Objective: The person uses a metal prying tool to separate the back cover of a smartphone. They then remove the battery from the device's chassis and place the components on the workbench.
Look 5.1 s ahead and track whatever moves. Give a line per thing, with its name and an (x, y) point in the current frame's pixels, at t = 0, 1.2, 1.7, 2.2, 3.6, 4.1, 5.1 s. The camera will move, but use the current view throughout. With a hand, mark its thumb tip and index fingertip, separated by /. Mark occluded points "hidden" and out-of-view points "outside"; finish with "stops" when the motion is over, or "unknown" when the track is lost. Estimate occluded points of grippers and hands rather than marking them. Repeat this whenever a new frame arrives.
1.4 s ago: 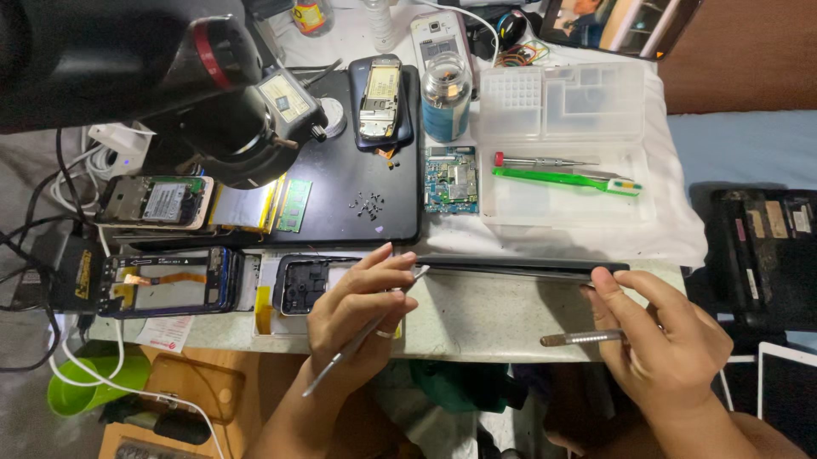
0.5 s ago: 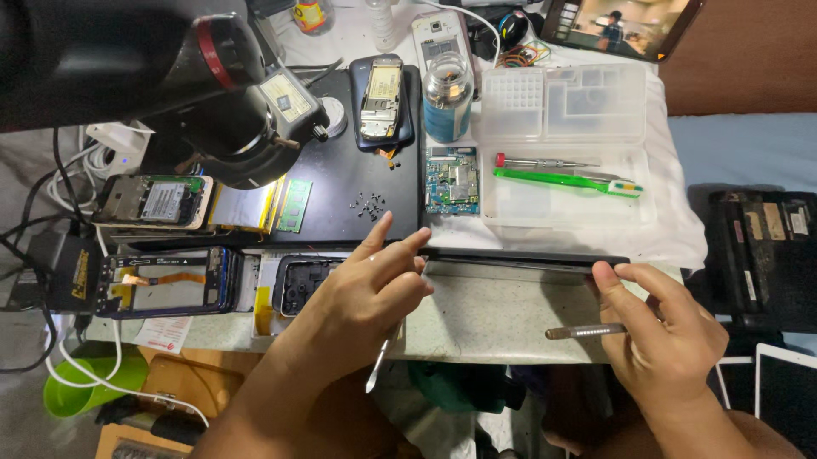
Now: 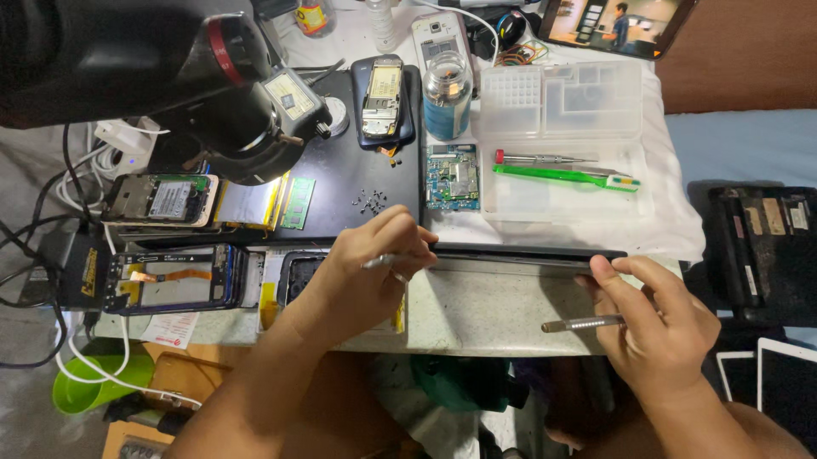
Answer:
black smartphone: (527, 256) (526, 266) (529, 257) (531, 266) (608, 244) (610, 245) (610, 236)
thin metal prying tool: (393, 260) (369, 258) (349, 274) (356, 300) (439, 288) (469, 377) (479, 360)
metal craft knife with brush end: (605, 321) (516, 333) (509, 336) (660, 289) (565, 341) (576, 338) (706, 284)
left hand: (405, 264)/(411, 253) (421, 257)/(405, 260) (410, 257)/(399, 250) (414, 271)/(398, 268) (478, 285)/(472, 283) (547, 300)/(546, 301) (547, 288)/(525, 295)
right hand: (604, 279)/(599, 258) (500, 294)/(502, 266) (495, 302)/(498, 262) (642, 271)/(616, 263) (519, 267)/(582, 252) (530, 294)/(625, 280) (664, 254)/(708, 207)

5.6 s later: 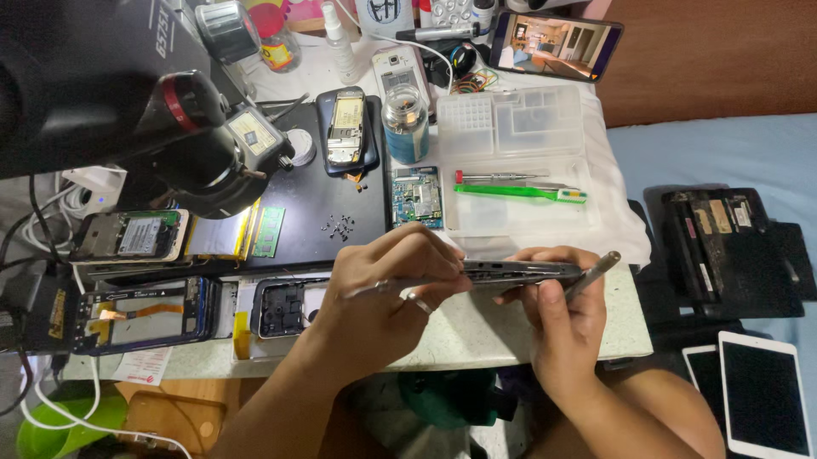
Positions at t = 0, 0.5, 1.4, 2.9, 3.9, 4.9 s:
black smartphone: (517, 272) (515, 266) (514, 262) (521, 264) (529, 274) (542, 269)
thin metal prying tool: (396, 283) (410, 303) (391, 312) (430, 387) (475, 277) (516, 373)
metal craft knife with brush end: (587, 278) (584, 277) (707, 296) (627, 367) (634, 388) (654, 386)
left hand: (441, 287)/(449, 275) (467, 282)/(464, 272) (460, 273)/(462, 275) (500, 326)/(477, 322) (493, 284)/(502, 280) (542, 330)/(518, 332)
right hand: (551, 284)/(542, 259) (547, 269)/(528, 253) (735, 297)/(685, 263) (581, 308)/(585, 295) (590, 333)/(603, 316) (615, 339)/(624, 319)

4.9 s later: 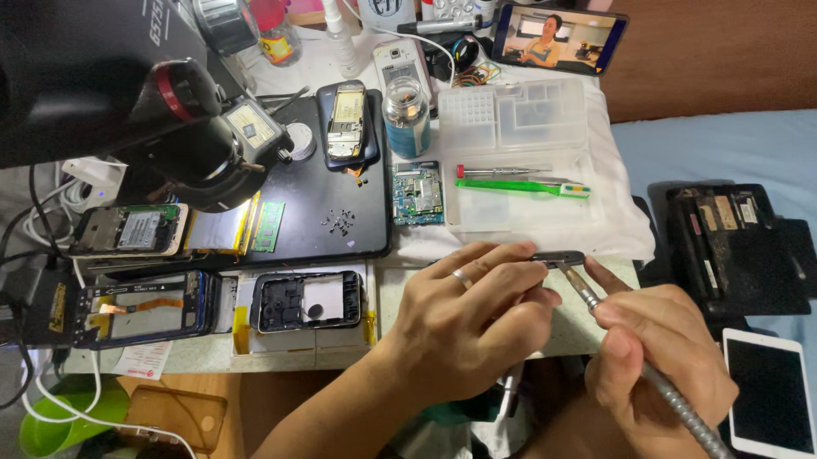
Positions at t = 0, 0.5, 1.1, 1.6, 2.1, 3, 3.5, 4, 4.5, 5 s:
black smartphone: (541, 259) (551, 274) (554, 276) (572, 278) (558, 260) (480, 241) (496, 267) (521, 257) (532, 256) (534, 254)
thin metal prying tool: (516, 363) (516, 349) (511, 339) (528, 280) (508, 315) (375, 317) (376, 294) (395, 302) (409, 315) (407, 317)
metal craft knife with brush end: (654, 375) (657, 379) (643, 374) (670, 376) (764, 308) (701, 267) (551, 267) (540, 273) (582, 278) (575, 285)
left hand: (541, 321)/(517, 323) (536, 312)/(543, 300) (544, 310)/(528, 298) (544, 295)/(546, 277) (530, 295)/(544, 281) (454, 242)/(446, 245) (418, 261)/(400, 266) (433, 275)/(417, 278) (440, 272)/(423, 285) (440, 276)/(424, 286)
right hand: (614, 329)/(623, 309) (628, 341)/(625, 322) (624, 341)/(620, 323) (648, 332)/(635, 324) (728, 291)/(720, 281) (784, 247)/(651, 260) (511, 247)/(516, 231) (506, 256)/(516, 253) (551, 255)/(582, 227) (521, 278)/(516, 270)

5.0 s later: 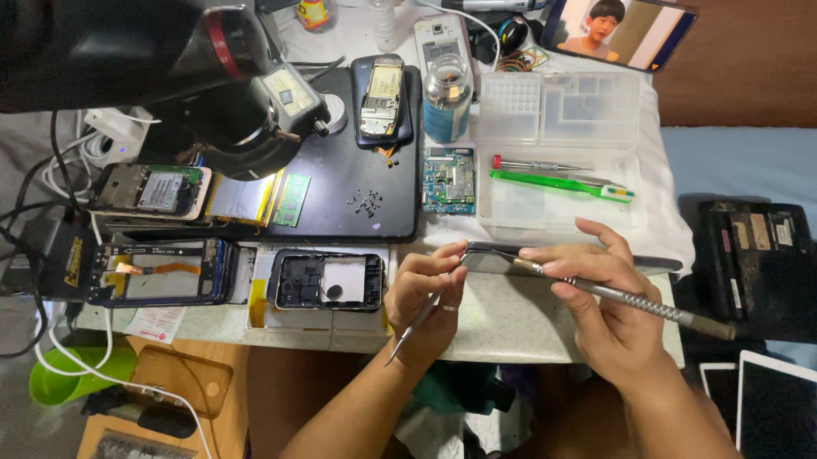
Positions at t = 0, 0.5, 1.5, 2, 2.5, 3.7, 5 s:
black smartphone: (571, 258) (571, 261) (577, 261) (576, 264) (588, 265) (569, 263) (591, 265)
thin metal prying tool: (425, 310) (427, 312) (430, 309) (384, 309) (437, 330) (429, 262) (497, 247)
metal craft knife with brush end: (615, 296) (595, 316) (534, 355) (561, 332) (559, 330) (600, 333) (613, 337)
left hand: (463, 270)/(446, 279) (467, 276)/(448, 281) (465, 277)/(448, 286) (433, 289)/(399, 284) (480, 288)/(455, 298) (474, 256)/(459, 258) (504, 256)/(499, 247)
right hand: (555, 281)/(551, 272) (537, 288)/(537, 280) (508, 306)/(496, 290) (513, 282)/(515, 282) (513, 285)/(517, 280) (543, 293)/(549, 291) (547, 294)/(552, 288)

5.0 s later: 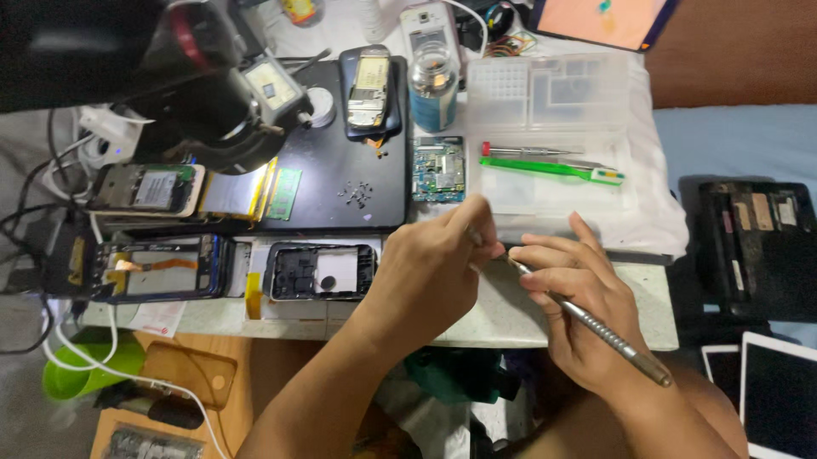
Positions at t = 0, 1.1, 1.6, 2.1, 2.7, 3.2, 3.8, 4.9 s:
black smartphone: (568, 254) (551, 248) (556, 253) (555, 252) (549, 253) (556, 252) (569, 248) (560, 246)
thin metal prying tool: (476, 238) (432, 296) (469, 346) (488, 340) (493, 261) (454, 299) (493, 327) (570, 334)
metal craft knife with brush end: (592, 324) (603, 344) (609, 346) (617, 341) (602, 345) (668, 327) (664, 321) (660, 325)
left hand: (484, 248)/(478, 238) (485, 272)/(468, 275) (510, 287)/(485, 298) (503, 283)/(493, 315) (508, 259)/(503, 253) (490, 273)/(498, 268) (534, 285)/(529, 287) (566, 290)/(555, 294)
right hand: (528, 284)/(532, 277) (557, 290)/(561, 287) (558, 293)/(563, 291) (559, 285)/(572, 283) (556, 290)/(561, 289) (596, 286)/(604, 280) (590, 282)/(603, 276) (589, 282)/(597, 275)

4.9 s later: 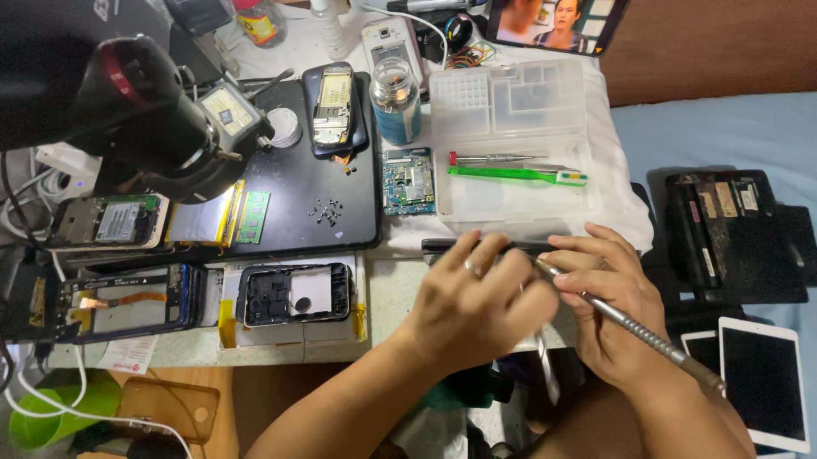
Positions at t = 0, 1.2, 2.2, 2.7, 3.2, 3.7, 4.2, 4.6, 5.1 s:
black smartphone: (526, 249) (537, 253) (528, 246) (529, 249) (480, 241) (477, 240) (485, 237) (486, 235) (485, 242)
thin metal prying tool: (539, 337) (513, 235) (482, 244) (481, 245) (415, 237) (414, 255) (461, 316) (460, 294) (447, 217)
metal craft knife with brush end: (625, 321) (634, 317) (750, 279) (687, 289) (604, 301) (609, 298) (617, 295) (606, 295) (609, 300)
left hand: (533, 293)/(522, 298) (519, 260)/(516, 245) (517, 255)/(500, 249) (520, 252)/(498, 247) (460, 240)/(438, 238) (464, 249)/(447, 245) (496, 284)/(479, 273) (482, 264)/(484, 258) (488, 234)/(461, 231)
right hand: (556, 282)/(564, 275) (558, 284)/(569, 274) (699, 270)/(698, 255) (617, 274)/(621, 263) (539, 279)/(537, 270) (543, 275)/(541, 266) (548, 272)/(545, 265) (545, 276)/(546, 268) (547, 278)/(545, 271)

